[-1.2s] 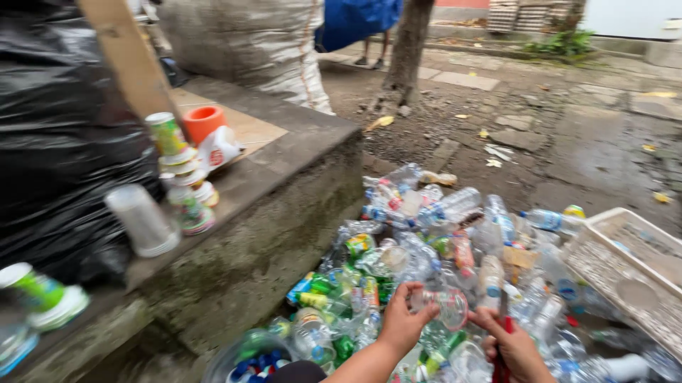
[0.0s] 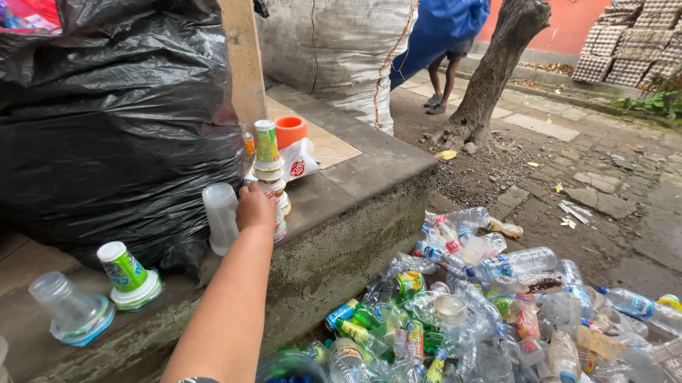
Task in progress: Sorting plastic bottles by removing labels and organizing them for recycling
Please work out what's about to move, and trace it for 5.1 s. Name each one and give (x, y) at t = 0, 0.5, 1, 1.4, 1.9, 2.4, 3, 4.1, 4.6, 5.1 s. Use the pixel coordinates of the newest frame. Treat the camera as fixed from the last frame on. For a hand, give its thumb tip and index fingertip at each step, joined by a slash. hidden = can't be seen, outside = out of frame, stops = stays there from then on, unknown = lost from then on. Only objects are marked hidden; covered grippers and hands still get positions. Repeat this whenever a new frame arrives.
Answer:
clear plastic cup with red print: (262, 193) (268, 198) (287, 222) (309, 247) stops
left hand: (277, 201)/(257, 190) (270, 212)/(253, 192) (278, 225)/(266, 201) (354, 277)/(350, 257) outside outside outside outside outside outside

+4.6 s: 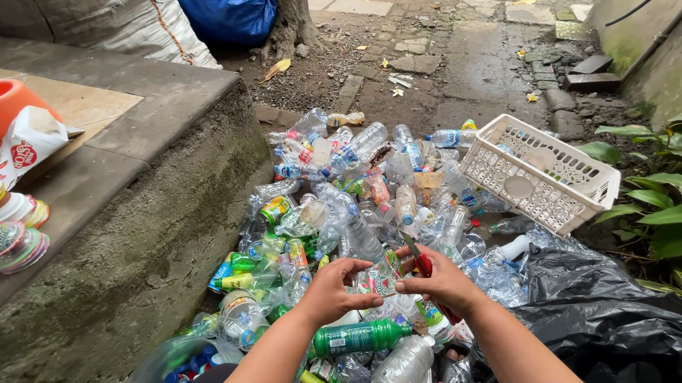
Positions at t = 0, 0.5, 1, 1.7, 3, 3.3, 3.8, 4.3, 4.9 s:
red utility knife: (426, 269) (431, 267) (427, 268) (423, 267) (393, 287) (392, 282) stops
clear plastic cup with green lid film: (379, 278) (380, 271) (378, 270) (375, 277) (353, 265) (351, 265) (346, 261) (349, 265) (352, 266)
left hand: (379, 303)/(370, 272) (372, 287)/(372, 259) (374, 274)/(366, 257) (378, 288)/(364, 261) (353, 280)/(349, 241) (358, 287)/(350, 243) (349, 279)/(341, 236) (354, 292)/(347, 245) (363, 291)/(350, 241)
right hand: (402, 287)/(397, 257) (406, 273)/(403, 250) (401, 267)/(402, 257) (397, 278)/(401, 263) (382, 293)/(372, 264) (381, 287)/(371, 265) (381, 288)/(370, 263) (380, 289)/(368, 264) (383, 280)/(369, 263)

